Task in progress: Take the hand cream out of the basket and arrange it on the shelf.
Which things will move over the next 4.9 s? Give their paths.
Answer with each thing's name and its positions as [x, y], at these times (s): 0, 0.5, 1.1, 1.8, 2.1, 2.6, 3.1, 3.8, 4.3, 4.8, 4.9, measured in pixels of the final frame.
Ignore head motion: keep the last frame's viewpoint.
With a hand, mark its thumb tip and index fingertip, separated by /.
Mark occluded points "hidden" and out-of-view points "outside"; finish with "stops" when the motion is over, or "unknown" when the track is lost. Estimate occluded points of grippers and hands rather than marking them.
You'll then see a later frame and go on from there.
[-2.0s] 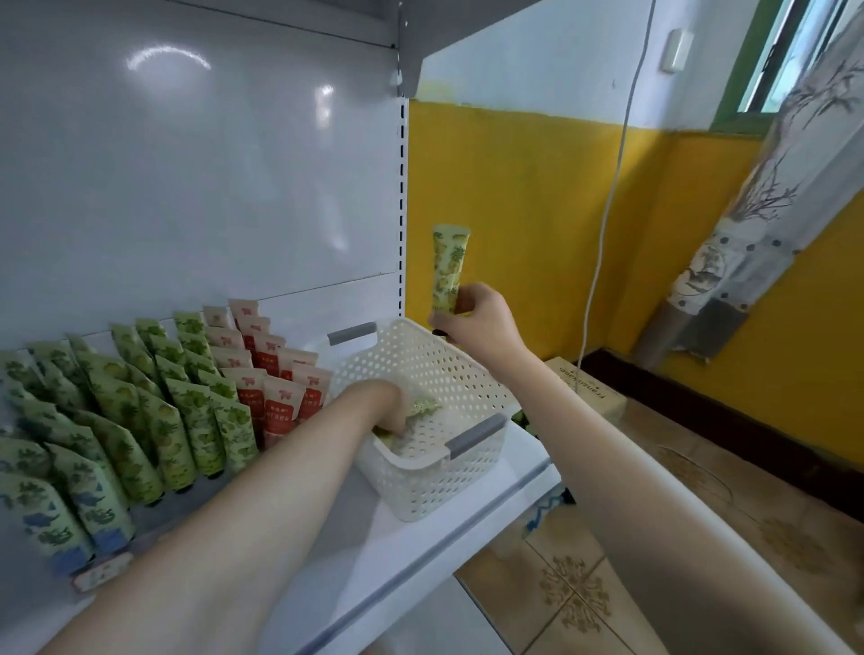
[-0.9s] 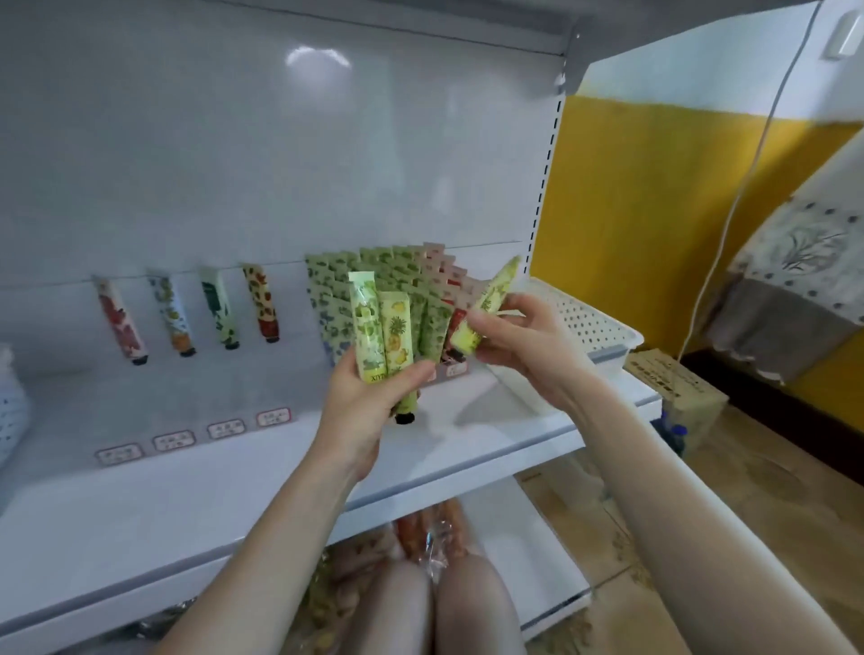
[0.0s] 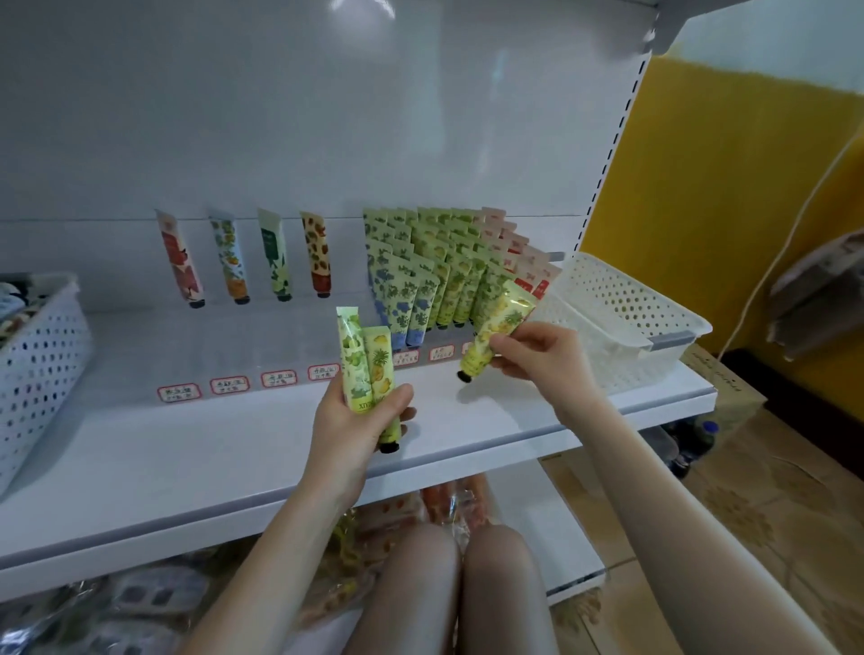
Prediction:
yellow-green pineapple hand cream tube: [495, 331] [454, 290] [437, 303] [439, 302] [446, 296] stops
yellow-green pineapple hand cream tube: [382, 384] [365, 374] [373, 375] [377, 376] [388, 363] [437, 360] [486, 302] [459, 304] [458, 304] [467, 293] [467, 293]
green leaf-print hand cream tube: [354, 365] [342, 368] [348, 376] [352, 375] [358, 364] [390, 366] [385, 356] [383, 358] [385, 358] [418, 350] [425, 355]
left hand: [408, 385]/[389, 367] [384, 390]/[372, 365] [392, 394]/[378, 369] [395, 394]/[381, 370] [405, 385]/[387, 359] [426, 380]/[417, 367] [391, 377]/[397, 372] [396, 380]/[388, 364] [398, 380]/[392, 363] [438, 376]/[414, 350] [443, 378]/[420, 350]
right hand: [490, 340]/[491, 347] [454, 300]/[459, 313] [440, 311]/[454, 323] [440, 313]/[449, 304] [458, 297]/[451, 314] [446, 349]/[452, 356] [494, 290]/[497, 308] [461, 290]/[464, 302] [461, 295]/[470, 290] [440, 308]/[444, 316] [444, 315]/[452, 318]

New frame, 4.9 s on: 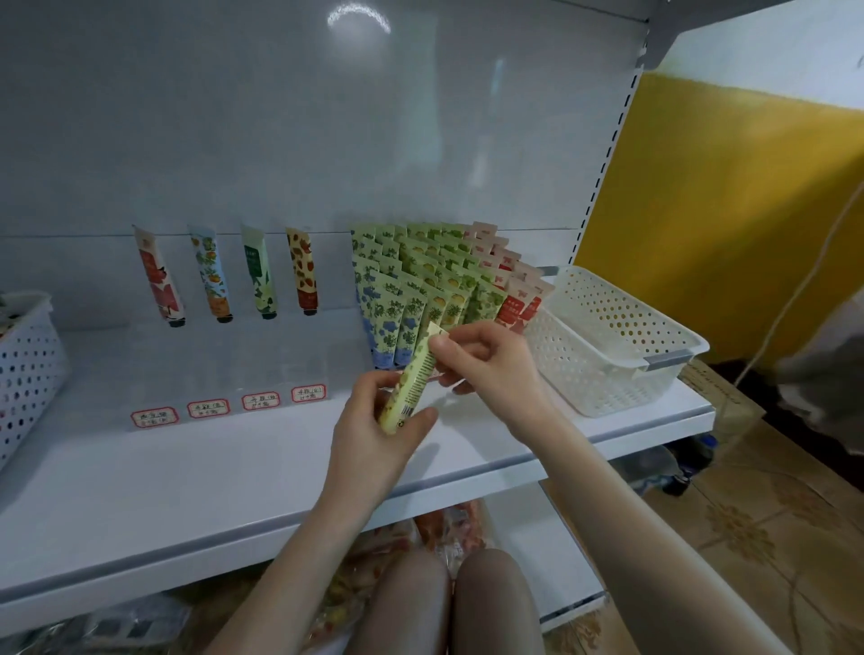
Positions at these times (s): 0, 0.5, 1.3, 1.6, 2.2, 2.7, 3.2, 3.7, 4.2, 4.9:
green leaf-print hand cream tube: [412, 378] [442, 384] [486, 321] stops
left hand: [430, 403]/[406, 374] [447, 415]/[429, 381] [446, 428]/[429, 416] [446, 428]/[430, 415] [446, 427]/[428, 423] [447, 426]/[424, 428] [447, 428]/[429, 421] [447, 428]/[428, 423] [441, 428]/[423, 440] [340, 504]/[329, 479]
right hand: [431, 337]/[440, 339] [458, 364]/[458, 373] [485, 302]/[491, 299] [475, 303]/[476, 305] [479, 304]/[479, 307] [514, 295]/[519, 290] [506, 301]/[501, 299] [505, 307]/[503, 306] [506, 383]/[509, 371] [459, 437]/[462, 409]

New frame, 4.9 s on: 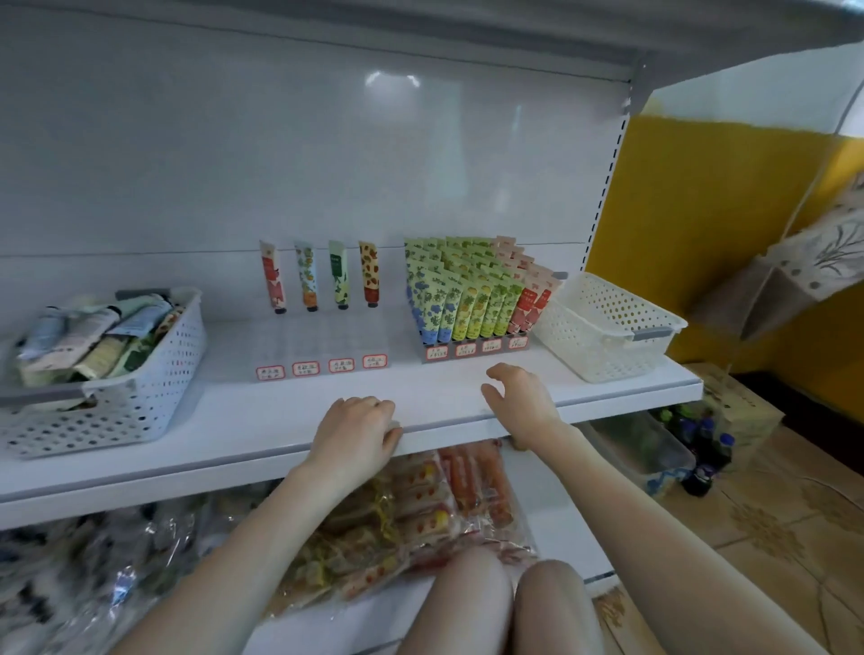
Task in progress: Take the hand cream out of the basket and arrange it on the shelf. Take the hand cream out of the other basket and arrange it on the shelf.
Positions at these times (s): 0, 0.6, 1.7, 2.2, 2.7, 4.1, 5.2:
blue and orange hand cream tube: [140, 317] [140, 317] [140, 317] [145, 332] [130, 312] [301, 308] [287, 275]
pink and red hand cream tube: [78, 339] [78, 339] [78, 339] [94, 322] [74, 314] [213, 349] [209, 351]
left hand: [407, 416]/[397, 406] [353, 445]/[342, 425] [55, 313]/[21, 345] [66, 331]/[55, 322] [56, 336]/[45, 325] [239, 362]/[231, 348] [238, 361]/[224, 344]
right hand: [488, 380]/[490, 365] [440, 404]/[445, 380] [168, 306]/[184, 318] [115, 312]/[130, 298] [131, 315]/[152, 316] [318, 282]/[316, 300] [304, 242]/[298, 257]

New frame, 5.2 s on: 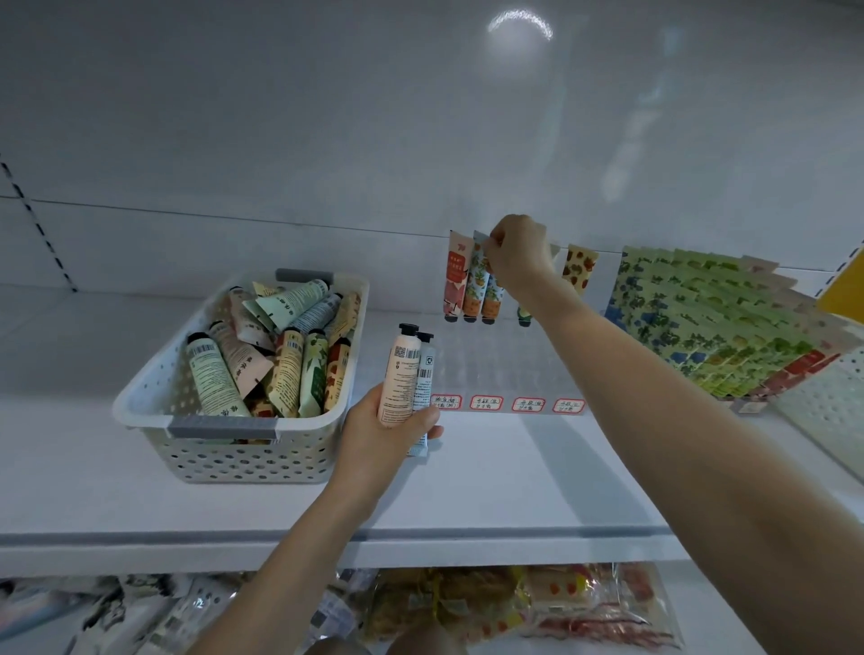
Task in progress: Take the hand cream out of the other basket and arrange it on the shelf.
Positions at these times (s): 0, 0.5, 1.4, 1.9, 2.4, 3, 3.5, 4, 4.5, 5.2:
blue and orange hand cream tube: [423, 392] [430, 385] [492, 389] [528, 419] [534, 427] [511, 453] [548, 403] [505, 283] [480, 292] [481, 294]
pink and red hand cream tube: [400, 380] [407, 375] [440, 359] [419, 401] [401, 430] [410, 420] [404, 421] [391, 394] [396, 385] [407, 374]
left hand: [436, 400]/[424, 378] [444, 396]/[435, 375] [493, 388]/[483, 357] [474, 412]/[475, 385] [453, 416]/[484, 414] [475, 455]/[454, 449] [440, 433]/[438, 444] [415, 394]/[413, 410] [416, 391]/[413, 404] [406, 371]/[426, 392]
right hand: [503, 240]/[492, 259] [496, 240]/[491, 256] [477, 305]/[467, 324] [541, 310]/[521, 332] [554, 328]/[521, 346] [487, 407]/[490, 401] [540, 377]/[551, 387] [519, 267]/[527, 280] [489, 274]/[490, 279] [485, 275]/[498, 269]

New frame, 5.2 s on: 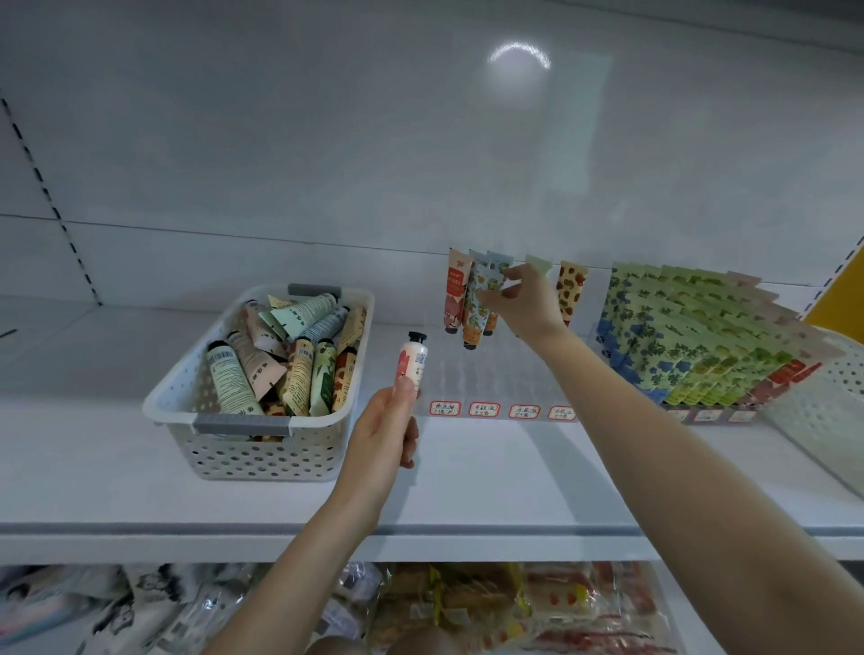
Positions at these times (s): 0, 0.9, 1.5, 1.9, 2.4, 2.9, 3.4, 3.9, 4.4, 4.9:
blue and orange hand cream tube: [477, 305] [453, 331] stops
pink and red hand cream tube: [408, 378] [439, 397] [474, 382] [456, 261] [448, 290] [451, 293] [452, 293] [451, 293] [451, 293] [455, 286]
left hand: [407, 375]/[425, 395] [395, 377]/[402, 357] [427, 361]/[423, 325] [420, 432]/[409, 443] [420, 429]/[407, 440] [420, 430]/[407, 443] [420, 433]/[409, 436] [419, 431]/[408, 438] [421, 430]/[408, 442] [423, 428]/[416, 439]
right hand: [481, 289]/[494, 284] [487, 417]/[488, 397] [470, 391]/[476, 382] [465, 258]/[470, 258] [451, 282]/[443, 288] [450, 268]/[448, 281] [442, 270]/[442, 276] [447, 272]/[451, 283] [437, 276]/[447, 293] [452, 289]/[452, 308]

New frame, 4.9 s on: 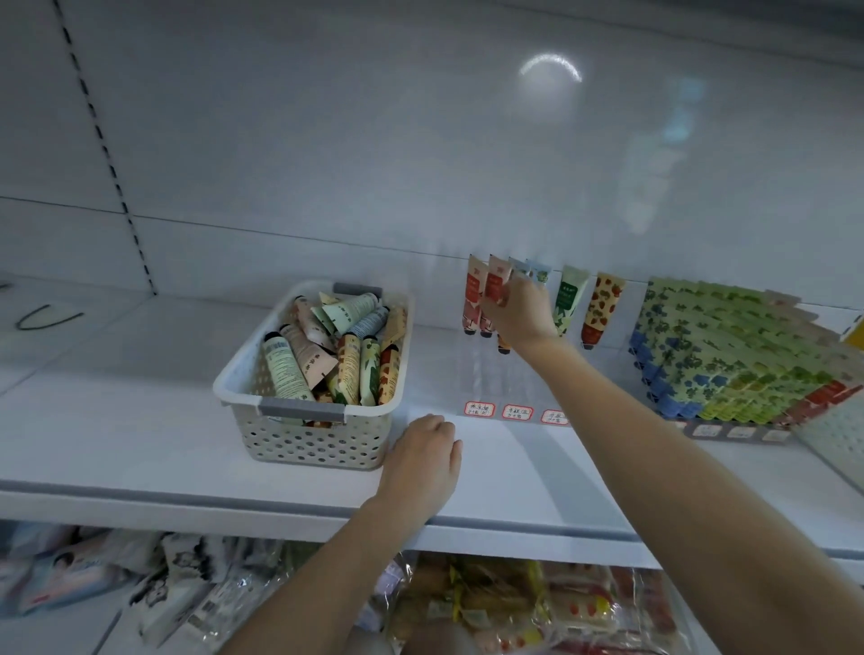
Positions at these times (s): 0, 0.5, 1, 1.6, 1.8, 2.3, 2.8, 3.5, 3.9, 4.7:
tan nut-print hand cream tube: [387, 375] [387, 375] [388, 392] [357, 359] [376, 330] [434, 328] [523, 385] [630, 339] [602, 306] [579, 308]
mint and yellow pair of hand cream tubes: [348, 311] [357, 305] [359, 306] [344, 276] [319, 250] [366, 298] [433, 300] [470, 367] [480, 381] [474, 378]
left hand: [460, 425]/[451, 436] [347, 281]/[329, 281] [362, 318]/[336, 313] [331, 283]/[318, 280] [321, 278]/[306, 267] [400, 315]/[391, 287] [475, 333]/[457, 306] [501, 390]/[484, 363] [505, 401]/[488, 376] [498, 397]/[485, 372]
right hand: [491, 293]/[491, 312] [418, 312]/[424, 328] [314, 364]/[332, 339] [348, 333]/[360, 355] [370, 319]/[371, 337] [432, 337]/[427, 319] [542, 405]/[522, 375] [640, 324]/[660, 334] [628, 269]/[625, 290] [608, 270]/[592, 276]

